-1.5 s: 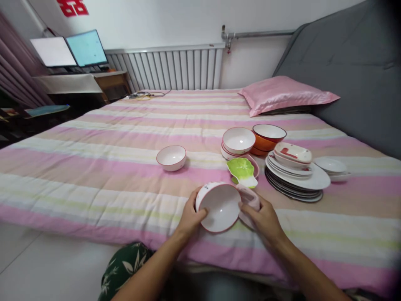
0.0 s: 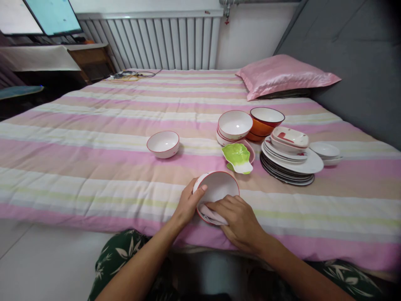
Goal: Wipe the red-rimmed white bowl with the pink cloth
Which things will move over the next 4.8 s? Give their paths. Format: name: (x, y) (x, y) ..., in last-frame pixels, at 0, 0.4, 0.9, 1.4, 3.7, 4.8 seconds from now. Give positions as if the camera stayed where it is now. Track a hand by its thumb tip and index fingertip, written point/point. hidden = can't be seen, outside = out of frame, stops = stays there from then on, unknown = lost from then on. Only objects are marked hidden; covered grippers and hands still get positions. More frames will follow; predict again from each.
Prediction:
pink cloth: (213, 215) (225, 189) (208, 207) (203, 211) (195, 210) (194, 165)
right hand: (221, 217)/(206, 207) (231, 196)/(222, 176) (216, 215)/(197, 199) (214, 215)/(199, 213) (206, 213)/(193, 208) (197, 168)/(189, 169)

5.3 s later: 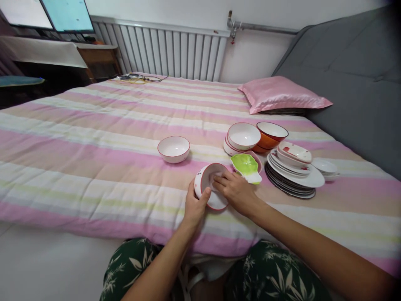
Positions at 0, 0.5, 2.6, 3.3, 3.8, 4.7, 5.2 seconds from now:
red-rimmed white bowl with floral print: (212, 186) (213, 186) (215, 198) (221, 203) (222, 201) (220, 198) (208, 201)
pink cloth: (217, 181) (213, 184) (214, 172) (217, 182) (223, 177) (229, 176) (225, 181)
left hand: (210, 187)/(202, 176) (205, 186)/(201, 176) (206, 188)/(205, 177) (221, 200)/(212, 181) (221, 202)/(213, 180) (220, 203)/(210, 179) (215, 203)/(207, 177)
right hand: (218, 187)/(213, 185) (223, 191)/(210, 189) (212, 184)/(203, 164) (216, 180)/(204, 177) (217, 178)/(210, 170) (228, 177)/(218, 167) (204, 188)/(195, 185)

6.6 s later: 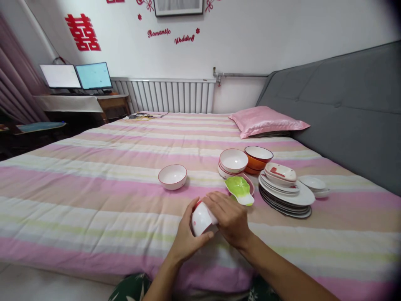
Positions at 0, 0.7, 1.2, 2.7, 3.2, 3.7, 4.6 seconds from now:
pink cloth: (211, 214) (221, 203) (211, 217) (217, 209) (219, 205) (221, 203) (211, 213)
left hand: (212, 233)/(199, 200) (201, 235)/(201, 204) (215, 237)/(201, 202) (200, 235)/(201, 205) (201, 233)/(202, 204) (199, 230)/(200, 203) (193, 211)/(199, 208)
right hand: (212, 206)/(202, 199) (222, 210)/(209, 194) (215, 209)/(202, 200) (219, 213)/(204, 197) (219, 210)/(206, 196) (216, 207)/(209, 194) (204, 217)/(209, 203)

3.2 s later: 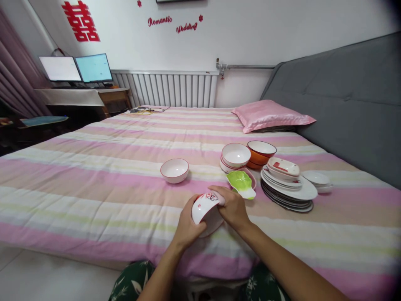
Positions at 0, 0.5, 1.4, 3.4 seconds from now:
red-rimmed white bowl with floral print: (208, 213) (208, 213) (205, 214) (204, 206)
pink cloth: (220, 198) (222, 196) (212, 205) (211, 219)
left hand: (202, 224)/(203, 197) (200, 221)/(201, 196) (194, 203)/(200, 200) (192, 200)/(200, 198)
right hand: (220, 203)/(208, 189) (217, 200)/(210, 187) (206, 209)/(210, 196) (216, 221)/(207, 215)

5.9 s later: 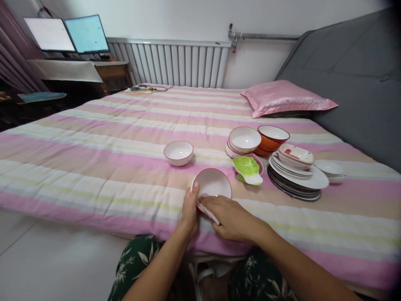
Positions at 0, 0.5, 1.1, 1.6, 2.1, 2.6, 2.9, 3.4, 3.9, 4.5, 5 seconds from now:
red-rimmed white bowl with floral print: (211, 191) (211, 190) (212, 182) (212, 180) (210, 182) (209, 181) (210, 179) stops
pink cloth: (208, 210) (213, 198) (216, 203) (226, 190) (216, 201) (216, 198) (216, 200) (229, 185) (222, 193) stops
left hand: (196, 183)/(205, 182) (199, 182)/(206, 179) (195, 181)/(202, 182) (207, 188)/(203, 178) (197, 183)/(201, 184) (197, 183)/(203, 182) (197, 182)/(200, 177) (214, 197)/(203, 176) (212, 195)/(199, 178) stops
right hand: (215, 222)/(198, 202) (217, 204)/(207, 197) (215, 202)/(205, 198) (211, 187)/(208, 184) (211, 208)/(201, 194) (222, 203)/(205, 192) (214, 200)/(207, 193) (217, 183)/(215, 175) (210, 201)/(204, 188) (218, 200)/(208, 190) (209, 196)/(211, 197)

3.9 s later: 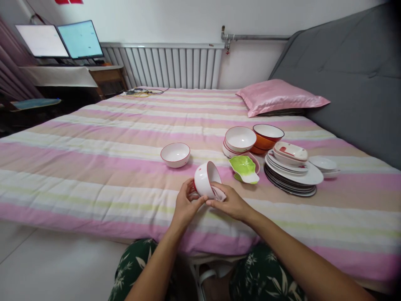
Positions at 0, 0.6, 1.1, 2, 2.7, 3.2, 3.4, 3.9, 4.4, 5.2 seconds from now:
pink cloth: (219, 193) (219, 198) (217, 195) (225, 187) (220, 198) (218, 196) (216, 197) (228, 186) (217, 193) (215, 198)
left hand: (208, 196)/(196, 179) (208, 194)/(196, 179) (208, 194)/(196, 178) (208, 195)/(199, 177) (206, 193)/(197, 177) (207, 192)/(195, 174) (206, 192)/(195, 174) (210, 196)/(199, 177) (203, 192)/(196, 177) (202, 190)/(195, 178)
right hand: (207, 202)/(201, 189) (216, 200)/(206, 191) (206, 197)/(208, 198) (211, 187)/(207, 180) (215, 201)/(205, 192) (212, 198)/(205, 192) (207, 199)/(209, 201) (214, 182)/(211, 181) (204, 203)/(199, 192) (217, 202)/(204, 192)

